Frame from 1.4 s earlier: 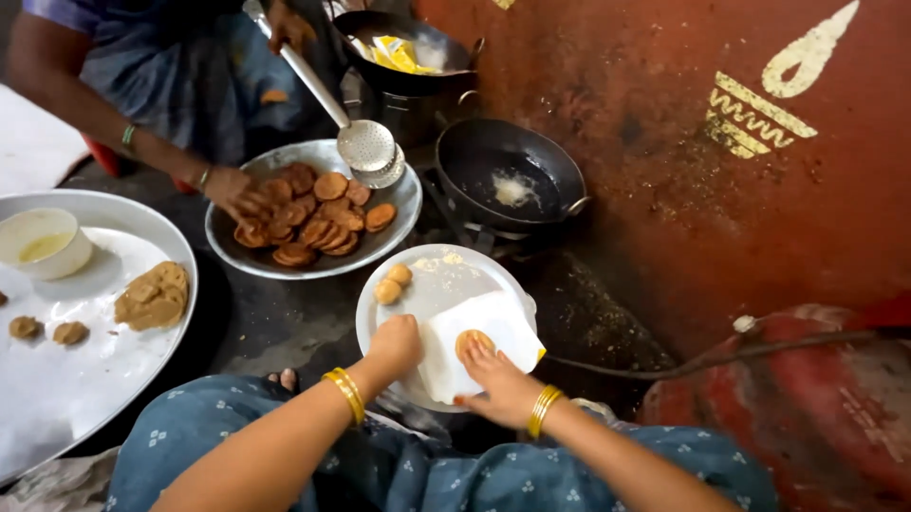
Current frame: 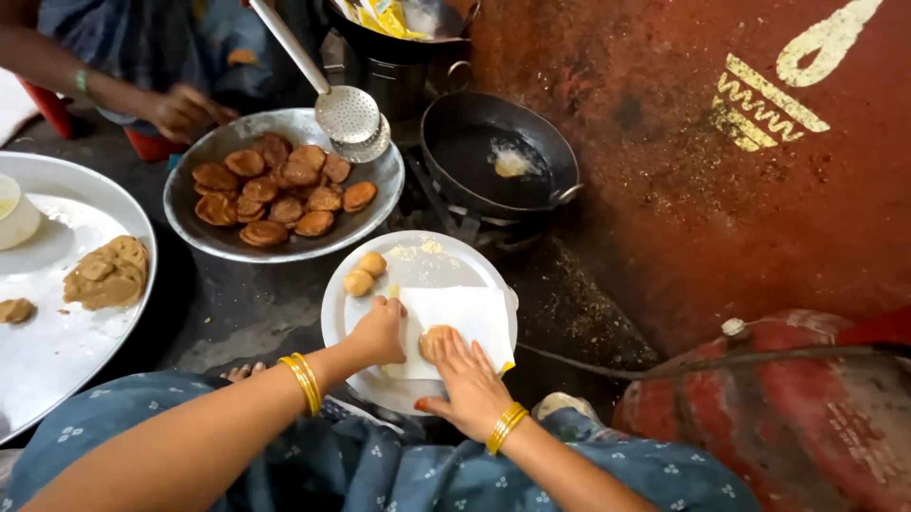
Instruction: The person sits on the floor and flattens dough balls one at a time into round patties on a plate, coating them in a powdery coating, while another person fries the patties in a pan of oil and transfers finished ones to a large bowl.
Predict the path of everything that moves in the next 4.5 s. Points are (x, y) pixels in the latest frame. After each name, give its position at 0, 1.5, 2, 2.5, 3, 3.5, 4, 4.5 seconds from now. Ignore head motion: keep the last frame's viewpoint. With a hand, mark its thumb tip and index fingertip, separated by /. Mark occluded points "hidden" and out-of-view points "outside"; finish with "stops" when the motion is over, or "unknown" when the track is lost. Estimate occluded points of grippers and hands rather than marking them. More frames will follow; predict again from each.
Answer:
flattened dough patty: (437, 343) (440, 331) (448, 336) (435, 334) (450, 336) (448, 336) (452, 336) (456, 337)
left hand: (401, 356)/(400, 313) (402, 372)/(418, 292) (402, 371)/(418, 293) (405, 375)/(419, 292) stops
right hand: (417, 399)/(442, 332) (418, 387)/(427, 325) (435, 401)/(452, 335) (422, 371)/(432, 316) (431, 425)/(440, 358) (431, 378)/(455, 327) (416, 363)/(438, 315) (422, 427)/(443, 356)

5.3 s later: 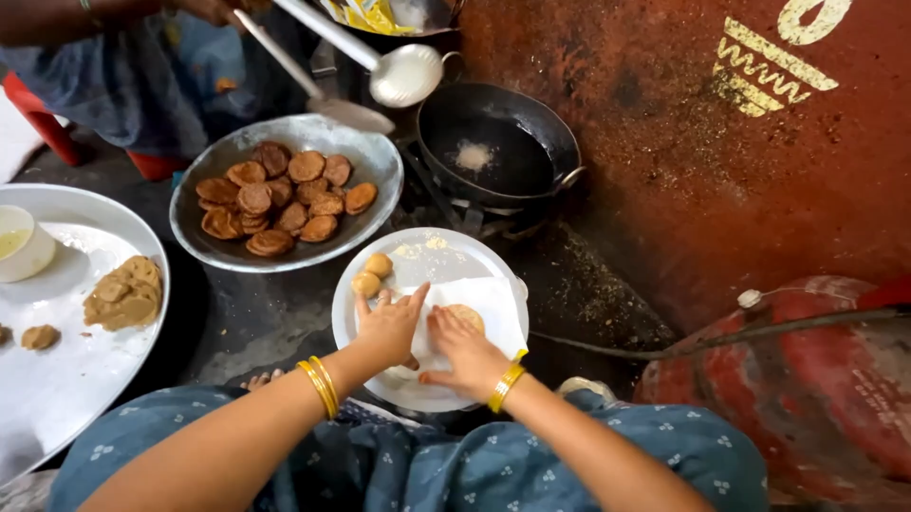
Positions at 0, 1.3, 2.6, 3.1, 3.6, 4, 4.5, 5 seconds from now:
left hand: (418, 375)/(426, 283) (417, 375)/(424, 282) (414, 376)/(421, 285) (414, 375)/(423, 288) (394, 327)/(401, 302) (391, 314)/(387, 314) (406, 335)/(387, 324) (400, 323)/(391, 320)
right hand: (426, 370)/(433, 315) (428, 358)/(444, 312) (421, 399)/(433, 331) (464, 393)/(478, 334) (425, 397)/(439, 328) (508, 307)/(518, 272) (455, 406)/(464, 348) (490, 344)/(491, 307)

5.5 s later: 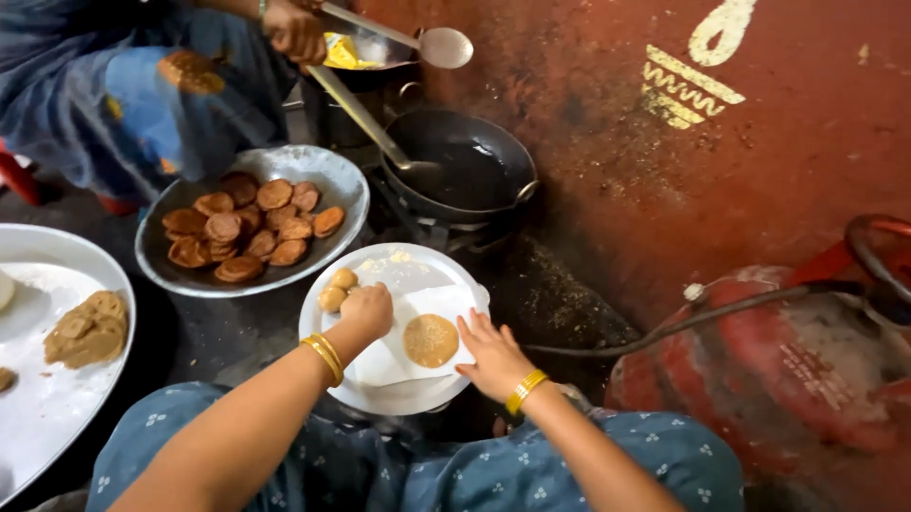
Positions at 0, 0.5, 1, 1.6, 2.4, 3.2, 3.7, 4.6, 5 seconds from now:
flattened dough patty: (430, 340) (437, 345) (452, 346) (508, 311) (480, 204) (464, 169) stops
white plastic sheet with yellow corner: (417, 334) (418, 338) (446, 347) (437, 335) (407, 301) stops
left hand: (380, 310)/(376, 299) (383, 303)/(380, 299) (454, 315)/(459, 322) (412, 328)/(397, 322) (375, 298)/(368, 267) (326, 238)/(313, 223) (381, 236)/(376, 214) (398, 251)/(393, 237) (399, 256)/(394, 241)
right hand: (459, 370)/(460, 322) (448, 363)/(453, 317) (466, 345)/(463, 336) (519, 299)/(508, 303) (483, 195)/(486, 192) (370, 286)/(345, 266) (631, 301)/(634, 273) (554, 387)/(555, 384) (586, 407)/(585, 400)

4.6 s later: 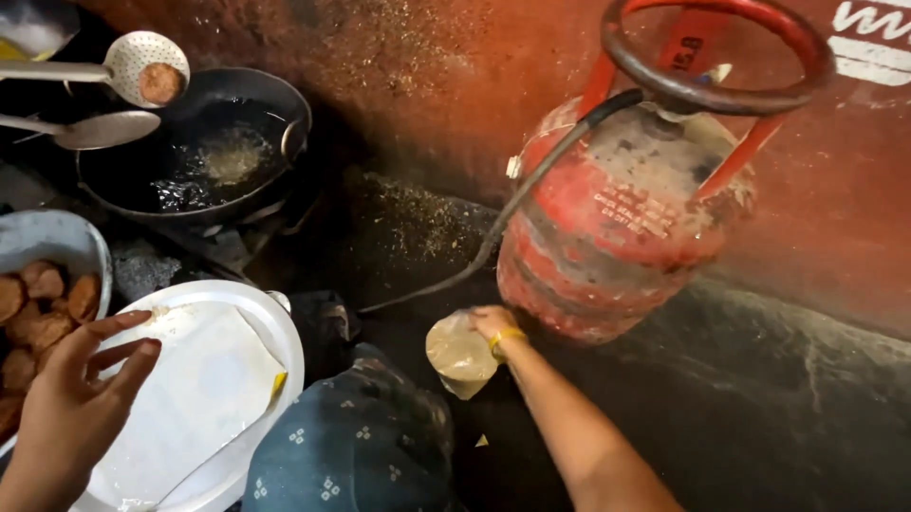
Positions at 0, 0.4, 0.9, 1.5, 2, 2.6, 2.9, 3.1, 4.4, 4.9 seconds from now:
clear plastic bag of powdery coating: (461, 353) (466, 351) (464, 353) (472, 366) (458, 344) (459, 344) (463, 349) (475, 357) (279, 256) (289, 264)
left hand: (152, 349)/(142, 331) (156, 356)/(145, 337) (194, 325)/(188, 302) (473, 327)/(482, 308) (478, 396)/(477, 371) (463, 363)/(447, 351) (466, 347)/(471, 337) (500, 328)/(480, 337) (133, 195)/(142, 195) (173, 228)/(180, 227)
right hand: (469, 319)/(471, 314) (504, 320)/(502, 313) (473, 353)/(472, 348) (483, 364)/(488, 361) (482, 376)/(488, 376) (480, 412)/(481, 402) (479, 409)/(483, 401) (481, 425)/(481, 415) (389, 219)/(398, 234) (382, 200)/(387, 209)

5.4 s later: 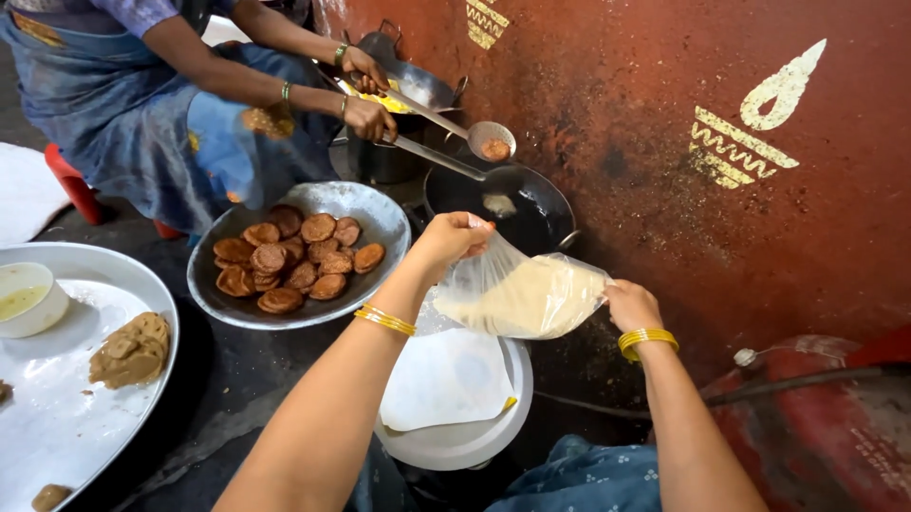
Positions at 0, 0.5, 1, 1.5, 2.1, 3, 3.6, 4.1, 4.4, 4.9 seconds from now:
clear plastic bag of powdery coating: (522, 292) (518, 290) (518, 288) (519, 286) (515, 286) (549, 328) (586, 336) (644, 375) (721, 475) outside
left hand: (491, 228)/(490, 231) (487, 226)/(486, 230) (485, 223)/(482, 228) (484, 222)/(481, 228) (488, 221)/(484, 226) (624, 255)/(618, 259) (518, 237)/(503, 245) (554, 328)/(562, 318) (685, 396)/(683, 397) (705, 511)/(693, 506)
right hand: (608, 287)/(601, 291) (609, 281)/(605, 287) (609, 277)/(604, 281) (614, 275)/(608, 278) (611, 279)/(606, 285) (599, 316)/(607, 275) (639, 297)/(628, 295) (698, 345)/(681, 345) (794, 483)/(767, 486) outside

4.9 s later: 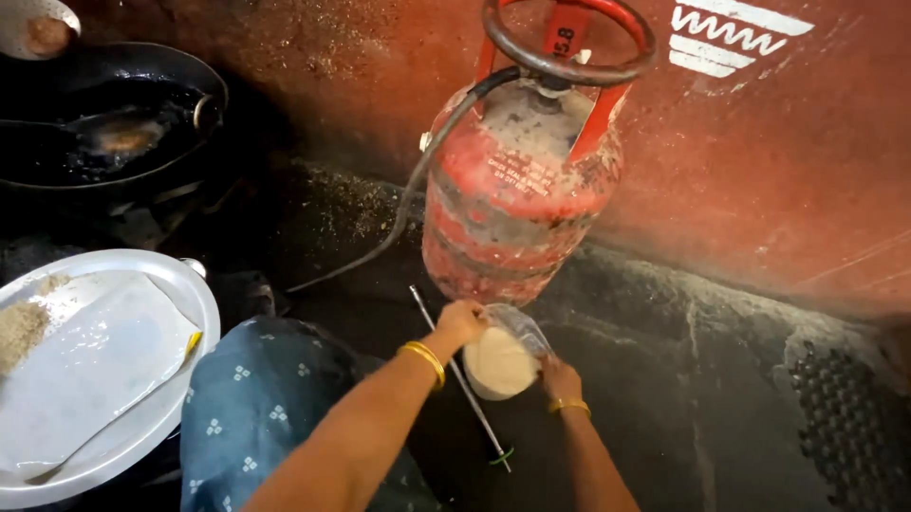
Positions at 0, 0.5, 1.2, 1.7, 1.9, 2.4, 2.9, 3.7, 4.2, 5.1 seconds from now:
white plastic sheet with yellow corner: (97, 377) (97, 377) (97, 377) (167, 424) stops
clear plastic bag of powdery coating: (503, 356) (485, 408) hidden hidden hidden hidden hidden hidden hidden hidden
small round dough ball: outside outside outside outside outside (38, 394) (100, 478) (106, 480) (76, 502) (94, 493)
left hand: (489, 315)/(483, 315) (408, 275)/(396, 273) outside outside/(104, 510) outside outside outside/(78, 499) outside/(80, 484) outside/(78, 480) outside/(75, 483)
right hand: (537, 358)/(542, 358) (505, 263)/(504, 241) (2, 476)/outside outside/(1, 446) (13, 367)/(20, 363) (70, 372)/(73, 356) (142, 451)/(125, 433) (144, 452)/(114, 436) (152, 499)/(114, 457) outside/(136, 461)

